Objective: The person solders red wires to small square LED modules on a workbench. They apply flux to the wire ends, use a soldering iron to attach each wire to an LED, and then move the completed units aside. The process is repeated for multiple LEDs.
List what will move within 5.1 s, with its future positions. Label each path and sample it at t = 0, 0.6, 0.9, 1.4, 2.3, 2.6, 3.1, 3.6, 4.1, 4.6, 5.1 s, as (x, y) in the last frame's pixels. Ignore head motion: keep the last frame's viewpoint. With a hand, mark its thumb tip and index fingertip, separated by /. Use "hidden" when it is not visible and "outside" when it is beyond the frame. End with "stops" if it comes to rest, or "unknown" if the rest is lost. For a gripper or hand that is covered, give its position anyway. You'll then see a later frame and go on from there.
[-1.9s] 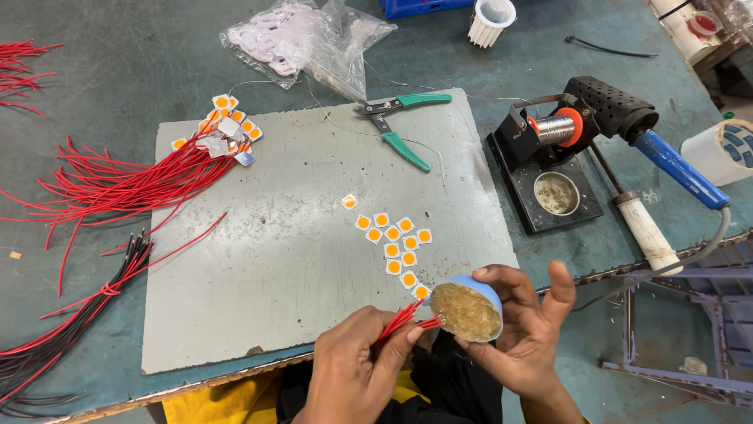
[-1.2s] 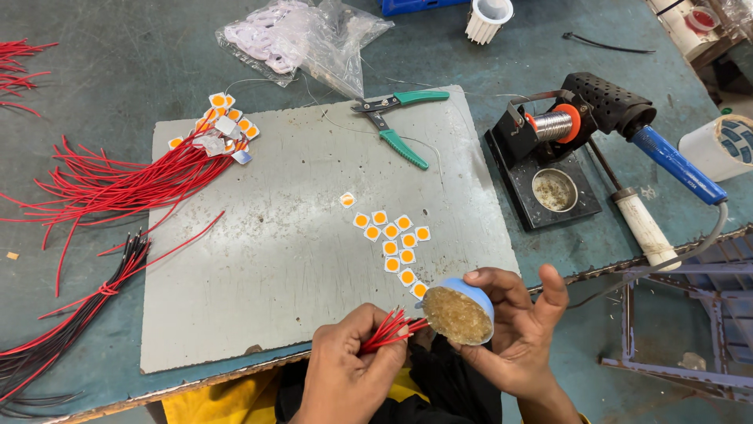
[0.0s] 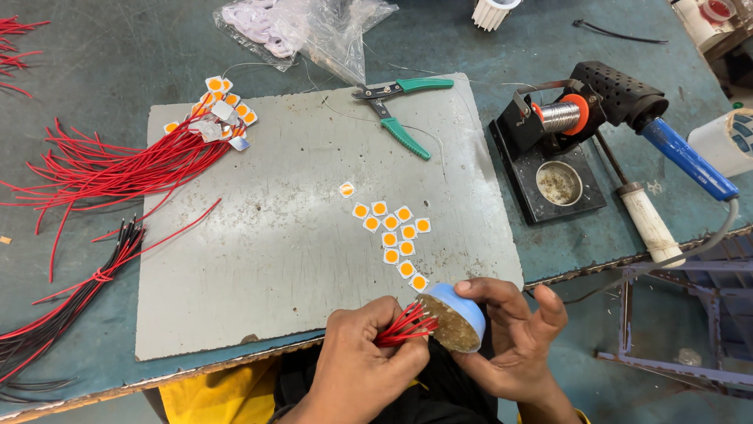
blue cup of flux: (451, 318) (454, 310) (458, 309) (458, 312) (451, 317) (455, 311) (457, 297) (495, 213) (481, 209) stops
small bunch of red wires: (398, 330) (397, 328) (392, 327) (387, 329) (399, 332) (395, 331) (386, 314) (24, 393) (200, 307) (246, 316) (267, 319)
blue-handled soldering iron: (666, 139) (666, 139) (666, 139) (666, 139) (666, 139) (666, 139) (666, 139) (666, 139) (666, 139) (693, 144) (469, 280)
left hand: (413, 342)/(390, 348) (411, 339)/(392, 345) (408, 337)/(386, 345) (414, 336)/(396, 344) (417, 344)/(396, 352) (411, 344)/(397, 348) (402, 330)/(397, 333) (168, 310)/(151, 291) (279, 283)/(268, 280) (330, 328)/(321, 319) (346, 329)/(341, 322)
right hand: (449, 345)/(536, 287) (451, 340)/(541, 275) (454, 337)/(547, 277) (456, 338)/(545, 274) (450, 344)/(537, 281) (454, 339)/(542, 275) (453, 325)/(543, 256) (485, 238)/(563, 176) (636, 195)/(636, 203) (720, 147)/(708, 142) (454, 306)/(464, 286)

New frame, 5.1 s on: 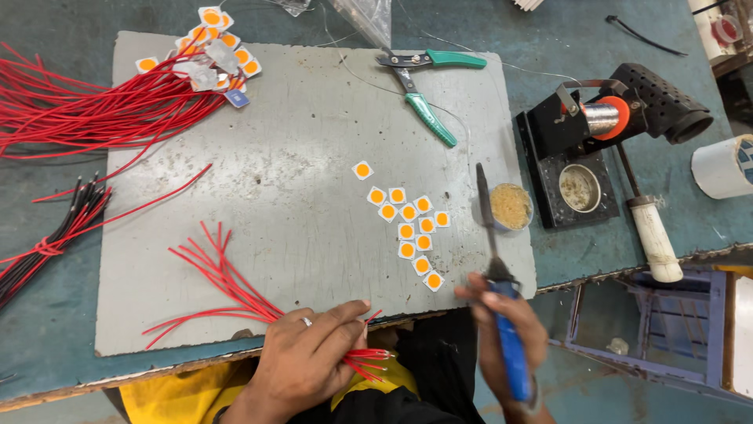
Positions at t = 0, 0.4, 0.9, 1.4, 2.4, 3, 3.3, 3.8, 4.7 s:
small bunch of red wires: (271, 316) (270, 313) (248, 317) (247, 318) (252, 315) (252, 319) (266, 320) (271, 311) (274, 325)
blue-handled soldering iron: (502, 289) (440, 270) (435, 294) (458, 295) (448, 288) (449, 274) (420, 280) (536, 293) (610, 296)
square white and orange LED module: (433, 280) (409, 287) (409, 291) (409, 291) (407, 289) (403, 292) (378, 300) stops
left hand: (361, 331)/(357, 324) (361, 333)/(355, 326) (336, 329)/(327, 329) (339, 340)/(328, 337) (344, 338)/(333, 335) (343, 337)/(338, 327) (349, 344)/(347, 336) (354, 335)/(349, 330) (356, 323)/(343, 341)
right hand: (478, 312)/(493, 293) (409, 293)/(427, 281) (424, 321)/(426, 308) (437, 314)/(448, 296) (422, 317)/(439, 308) (415, 302)/(439, 291) (390, 310)/(412, 298) (539, 321)/(554, 286) (640, 304)/(622, 290)

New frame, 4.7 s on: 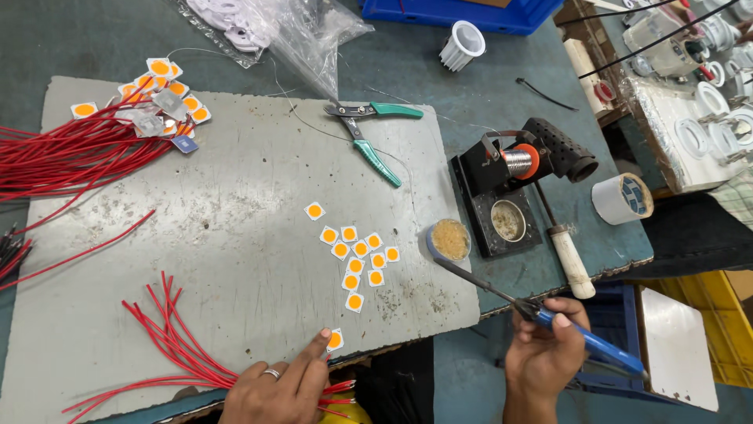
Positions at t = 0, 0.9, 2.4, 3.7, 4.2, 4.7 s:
blue-handled soldering iron: (539, 316) (419, 154) (518, 382) (530, 318) (494, 344) (464, 369)
left hand: (311, 366)/(298, 387) (309, 378)/(306, 375) (310, 372)/(303, 379) (313, 378)/(311, 368) stops
right hand: (563, 321)/(548, 309) (421, 200)/(409, 170) (536, 387)/(532, 373) (550, 307)/(532, 310) (520, 339)/(497, 334) (468, 367)/(462, 349)

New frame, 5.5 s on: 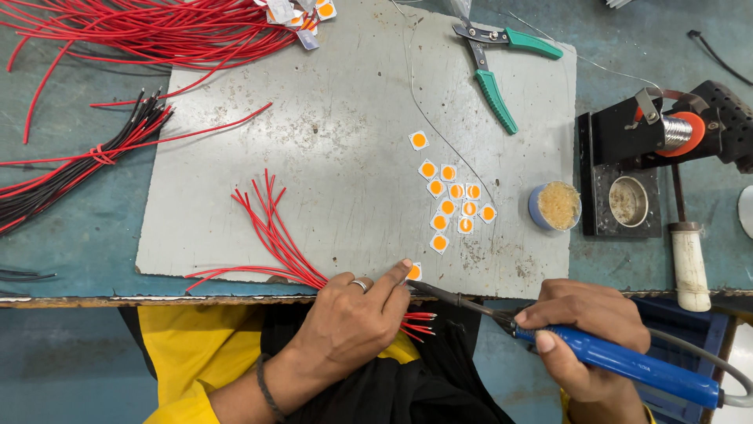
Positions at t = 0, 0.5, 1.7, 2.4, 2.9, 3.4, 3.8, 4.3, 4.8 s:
small bunch of red wires: (313, 279) (313, 280) (311, 279) (311, 279) (310, 278) (300, 270) (290, 247) (289, 245) (306, 262)
blue-handled soldering iron: (541, 334) (544, 334) (542, 331) (542, 330) (552, 329) (558, 273) (472, 243) (460, 252) (458, 251)
square white and orange LED module: (413, 272) (413, 272) (413, 271) (413, 271) (413, 272) (412, 263) (404, 195) (394, 191) (409, 218)
square white and orange LED module: (439, 243) (439, 243) (439, 243) (439, 243) (439, 243) (439, 243) (432, 255) (428, 275) (422, 270)
left hand: (390, 298)/(386, 293) (390, 298)/(388, 290) (386, 300)/(387, 291) (387, 300)/(387, 294) (387, 302)/(385, 295) (381, 294)/(388, 281) (383, 265)/(384, 246) (367, 265)/(374, 245) (387, 301)/(389, 291)
right hand: (536, 333)/(530, 316) (540, 330)/(536, 313) (537, 328)/(534, 311) (536, 327)/(532, 312) (553, 324)/(545, 309) (585, 321)/(576, 267) (455, 265)/(459, 249) (421, 287)/(446, 262) (425, 280)/(444, 263)

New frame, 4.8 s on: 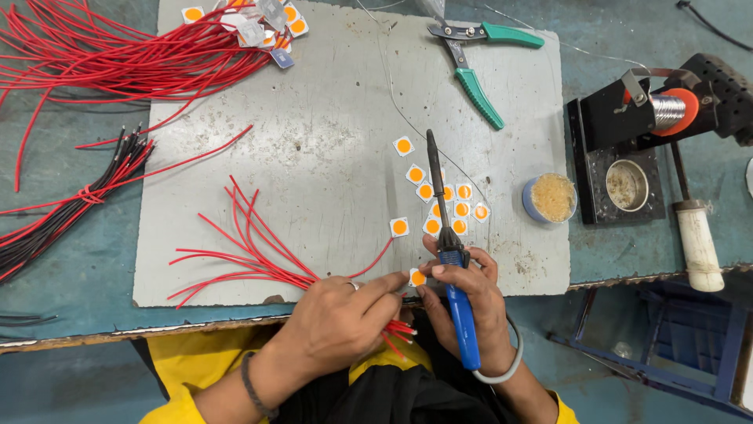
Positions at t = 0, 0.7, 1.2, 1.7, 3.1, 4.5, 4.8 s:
small bunch of red wires: (300, 280) (309, 276) (309, 275) (309, 275) (304, 270) (299, 266) (300, 257)
blue-handled soldering iron: (451, 256) (583, 336) (548, 347) (559, 345) (522, 237) (490, 255) (547, 289)
square white and orange LED module: (399, 226) (410, 230) (409, 229) (410, 230) (412, 233) (384, 192) (387, 192)
square white and orange LED module: (418, 277) (419, 278) (419, 278) (419, 277) (420, 277) (395, 210) (396, 211)
square white and orange LED module: (432, 226) (432, 226) (432, 226) (432, 226) (432, 226) (416, 266) (415, 266)
left hand: (384, 312)/(385, 302) (391, 303)/(392, 294) (391, 304)/(391, 296) (393, 304)/(396, 293) (384, 303)/(401, 278) (396, 305)/(394, 285) (398, 298)/(389, 276)
right hand: (421, 287)/(437, 270) (603, 336)/(616, 328) (542, 348)/(540, 326) (557, 349)/(553, 330) (507, 271)/(508, 228) (457, 282)/(474, 260) (542, 318)/(552, 286)

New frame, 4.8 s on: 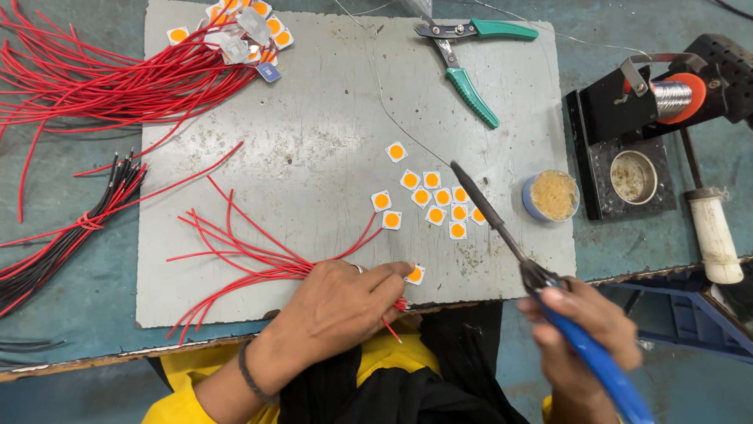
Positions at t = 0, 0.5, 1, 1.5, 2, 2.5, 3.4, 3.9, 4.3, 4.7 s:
small bunch of red wires: (296, 271) (295, 266) (297, 264) (298, 265) (300, 262) (301, 262) (270, 266) (286, 268) (289, 266) (303, 265)
blue-handled soldering iron: (547, 294) (560, 336) (544, 330) (547, 335) (543, 332) (547, 335) (467, 220) (449, 228) (450, 228) (445, 241)
square white and orange LED module: (381, 200) (382, 201) (382, 201) (383, 201) (384, 200) (385, 200) (363, 177) (357, 174) (356, 173) (388, 191)
square white and orange LED module: (414, 273) (414, 273) (414, 273) (414, 273) (414, 272) (415, 273) (399, 202) (407, 323) (390, 348) (400, 327)
square white and orange LED module: (435, 214) (435, 214) (435, 214) (435, 214) (435, 214) (435, 214) (423, 247) (425, 249) (423, 259) (413, 265)
left hand: (397, 307)/(387, 286) (392, 303)/(391, 282) (389, 299)/(390, 282) (389, 294)/(393, 280) (387, 303)/(383, 291) (386, 304)/(385, 291) (370, 257)/(373, 237) (383, 278)/(393, 256) (389, 291)/(389, 276) (394, 308)/(393, 284)
right hand: (543, 324)/(553, 291) (566, 346)/(563, 320) (539, 335)/(535, 317) (546, 338)/(540, 320) (533, 334)/(529, 317) (540, 337)/(534, 320) (450, 254)/(454, 231) (424, 263)/(438, 237) (426, 268)/(437, 238) (425, 278)/(434, 251)

